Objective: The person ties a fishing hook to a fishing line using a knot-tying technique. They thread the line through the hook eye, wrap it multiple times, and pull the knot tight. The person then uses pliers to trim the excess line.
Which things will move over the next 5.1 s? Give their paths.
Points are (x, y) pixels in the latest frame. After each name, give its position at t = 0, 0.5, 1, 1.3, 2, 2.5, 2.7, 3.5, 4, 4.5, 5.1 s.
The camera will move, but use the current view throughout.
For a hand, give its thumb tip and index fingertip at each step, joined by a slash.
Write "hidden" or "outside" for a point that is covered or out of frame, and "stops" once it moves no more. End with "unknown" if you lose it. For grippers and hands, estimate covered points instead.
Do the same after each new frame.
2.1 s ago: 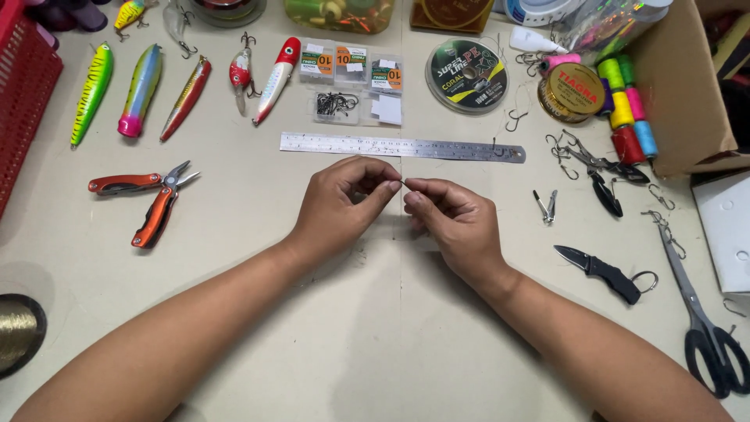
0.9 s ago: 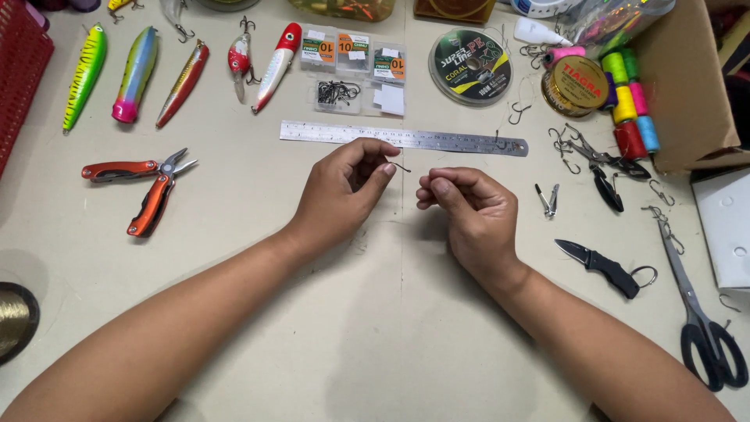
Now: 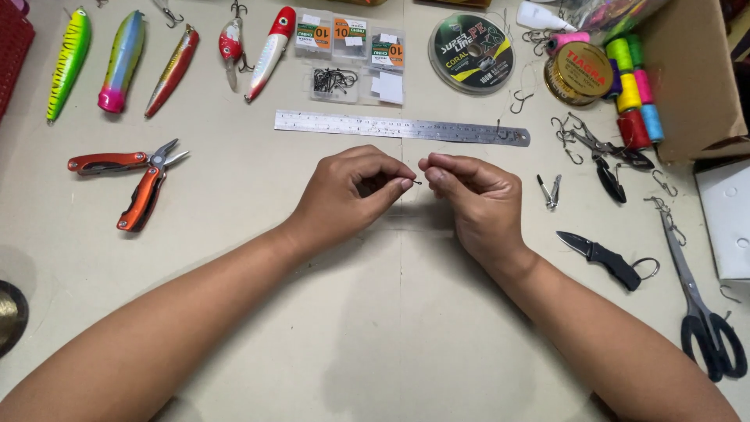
small black fishing hook: (416, 182) (417, 183) (414, 179) (412, 180) (406, 173) (408, 172) (408, 169) (411, 175) (405, 182) (411, 185) (405, 177)
thin clear fishing line: (423, 172) (417, 174) (416, 176) (415, 175) (409, 173) (410, 172) (414, 172) (414, 175) (416, 179) (415, 183) (408, 178)
left hand: (406, 179)/(411, 173) (405, 182)/(411, 174) (403, 178)/(408, 172) (402, 177)/(407, 168) (396, 175)/(401, 166) (397, 174)/(402, 166) (395, 170)/(400, 162) (401, 176)/(407, 165) (408, 189)/(421, 167) (406, 188)/(419, 175) (395, 181)/(401, 172)
right hand: (432, 173)/(433, 154) (426, 173)/(432, 144) (422, 175)/(424, 155) (420, 179)/(421, 162) (421, 179)/(419, 160) (417, 182)/(419, 161) (421, 182)/(426, 162) (419, 177)/(431, 146) (421, 180)/(436, 156) (419, 187)/(433, 159) (412, 180)/(425, 147)

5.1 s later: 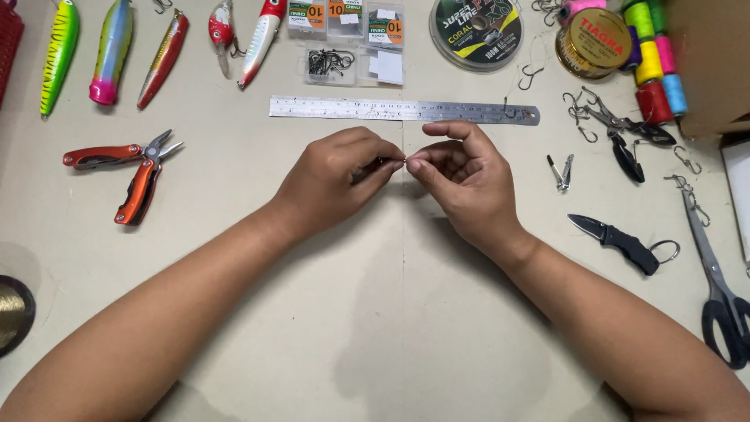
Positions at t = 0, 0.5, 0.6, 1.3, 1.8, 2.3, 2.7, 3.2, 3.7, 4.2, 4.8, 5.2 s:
small black fishing hook: (404, 162) (401, 159) (401, 158) (397, 155) (398, 154) (396, 145) (395, 145) (399, 150) (395, 153) stops
thin clear fishing line: (408, 163) (406, 160) (406, 159) (407, 158) (411, 149) (442, 180) (450, 156) (405, 148) (401, 153) (403, 156) (407, 155) (406, 149)
left hand: (394, 167)/(400, 157) (391, 161)/(395, 152) (391, 162)/(395, 154) (389, 159)/(392, 153) (387, 151)/(396, 148) (387, 149)/(387, 147) (388, 148)/(387, 147) (386, 154)/(393, 144) (387, 157)/(388, 152) (387, 160)/(385, 157) (385, 158)/(388, 153) (385, 156)/(388, 151)
right hand: (412, 165)/(425, 129) (415, 162)/(422, 134) (416, 161)/(423, 129) (421, 161)/(428, 128) (433, 146)/(438, 113) (579, 63)/(591, 42) (606, 63)/(622, 43) (414, 149)/(407, 127) (416, 156)/(410, 147) (421, 153)/(416, 148) (425, 151)/(422, 150) (428, 143)/(419, 136)

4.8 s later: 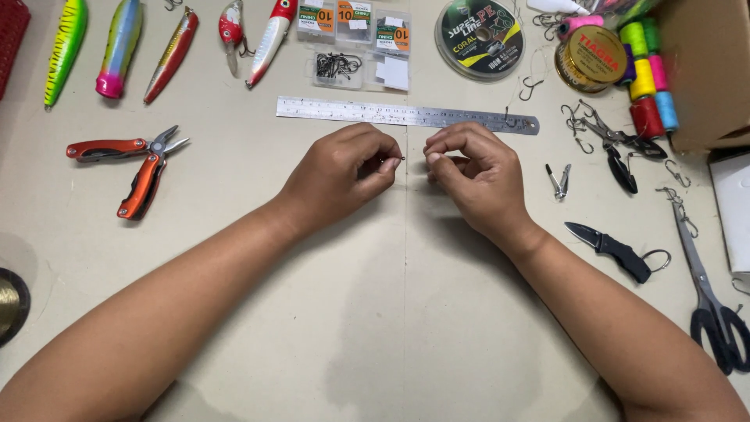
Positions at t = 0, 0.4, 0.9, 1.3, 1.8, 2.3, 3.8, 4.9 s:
left hand: (393, 162)/(396, 157) (394, 160)/(397, 156) (398, 169)/(405, 161) (404, 168)/(413, 139) (400, 166)/(407, 158) (399, 159)/(407, 155) (398, 170)/(405, 169) (397, 162)/(410, 164)
right hand: (432, 157)/(429, 155) (436, 149)/(426, 142) (415, 169)/(412, 163) (421, 166)/(418, 163) (419, 167)/(418, 162) (417, 164)/(414, 156) (418, 161)/(413, 159) (419, 167)/(410, 168)

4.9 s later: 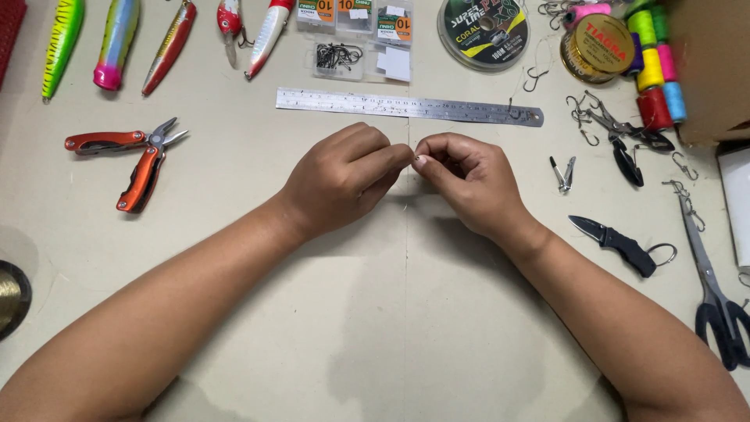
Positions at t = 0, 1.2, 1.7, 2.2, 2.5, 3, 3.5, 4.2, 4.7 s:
small black fishing hook: hidden (407, 148) (414, 158) (411, 154) (404, 141) (402, 142) (407, 147) (414, 163) (403, 141)
thin clear fishing line: (414, 159) (407, 154) (416, 156) (412, 157) (408, 150) (403, 147) (408, 156) (409, 189) (411, 148)
left hand: (397, 154)/(411, 155) (396, 148)/(405, 143) (398, 152)/(406, 155) (396, 147)/(409, 151) (388, 139)/(400, 138) (391, 143)/(402, 137) (392, 145)/(399, 142) (405, 152)/(409, 157) (389, 137)/(399, 137)
right hand: (420, 159)/(411, 160) (409, 156)/(411, 150) (422, 146)/(422, 149) (412, 159)/(412, 158) (415, 161)/(412, 157) (407, 152)/(408, 144) (410, 160)/(412, 159) (422, 151)/(418, 152) (427, 148)/(422, 143)

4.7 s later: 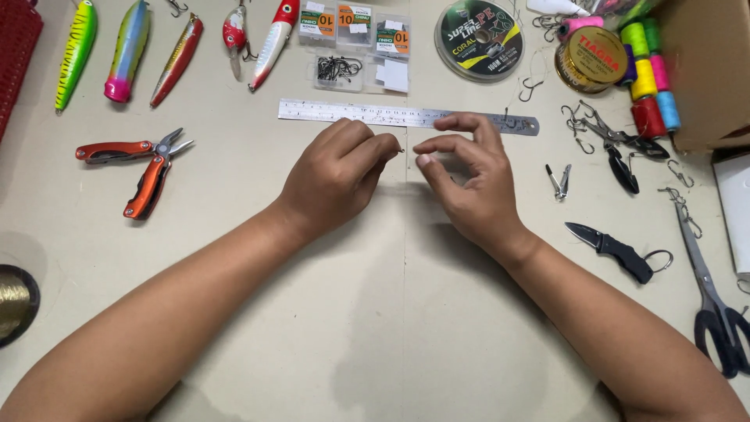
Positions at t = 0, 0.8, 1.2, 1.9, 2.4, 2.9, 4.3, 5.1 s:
small black fishing hook: (401, 149) (403, 151) (406, 155) (414, 172) (411, 169) (396, 144) (404, 155) (408, 160)
thin clear fishing line: (408, 156) (401, 162) (404, 191) (406, 204) (411, 173) (404, 154) (405, 164) (410, 160)
left hand: (387, 145)/(397, 145) (389, 148)/(399, 144) (394, 155)/(405, 153) (400, 161)/(404, 167) (402, 162)/(405, 168) (380, 140)/(393, 138) (390, 149)/(397, 149) (396, 154)/(402, 159)
right hand: (424, 156)/(418, 152) (404, 171)/(404, 166) (404, 167)/(404, 160) (424, 155)/(424, 160) (415, 165)/(414, 167) (420, 157)/(416, 156) (408, 166)/(410, 168) (412, 162)/(409, 162)

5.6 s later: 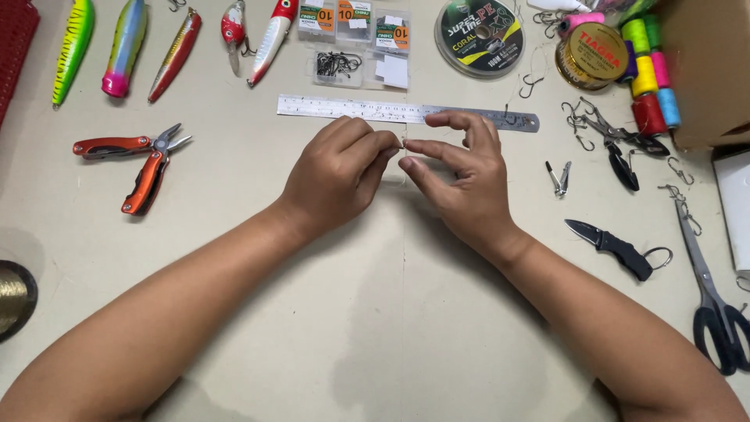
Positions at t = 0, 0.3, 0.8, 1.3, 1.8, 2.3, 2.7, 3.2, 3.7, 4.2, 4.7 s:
small black fishing hook: (401, 147) (404, 152) (410, 164) (413, 167) (413, 166) (394, 138) (399, 144) (406, 153) (407, 157) stops
thin clear fishing line: (404, 143) (403, 159) (411, 168) (414, 165) (416, 166) (402, 144) (402, 140) (402, 189) (410, 154) (409, 158) (406, 160)
left hand: (386, 145)/(396, 143) (389, 150)/(399, 147) (395, 152)/(400, 157) (403, 161)/(404, 164) (400, 158)/(408, 162) (380, 137)/(390, 136) (386, 146)/(396, 141) (390, 145)/(395, 152) (393, 152)/(395, 158) (394, 155)/(401, 157) (395, 162)/(402, 156)
right hand: (406, 157)/(407, 143) (405, 162)/(407, 159) (419, 159)/(420, 164) (421, 155)/(419, 157) (414, 163)/(412, 163) (421, 152)/(420, 149) (401, 158)/(404, 150) (405, 161)/(412, 164) (423, 149)/(418, 146) (416, 161)/(415, 158) (410, 160)/(408, 159)

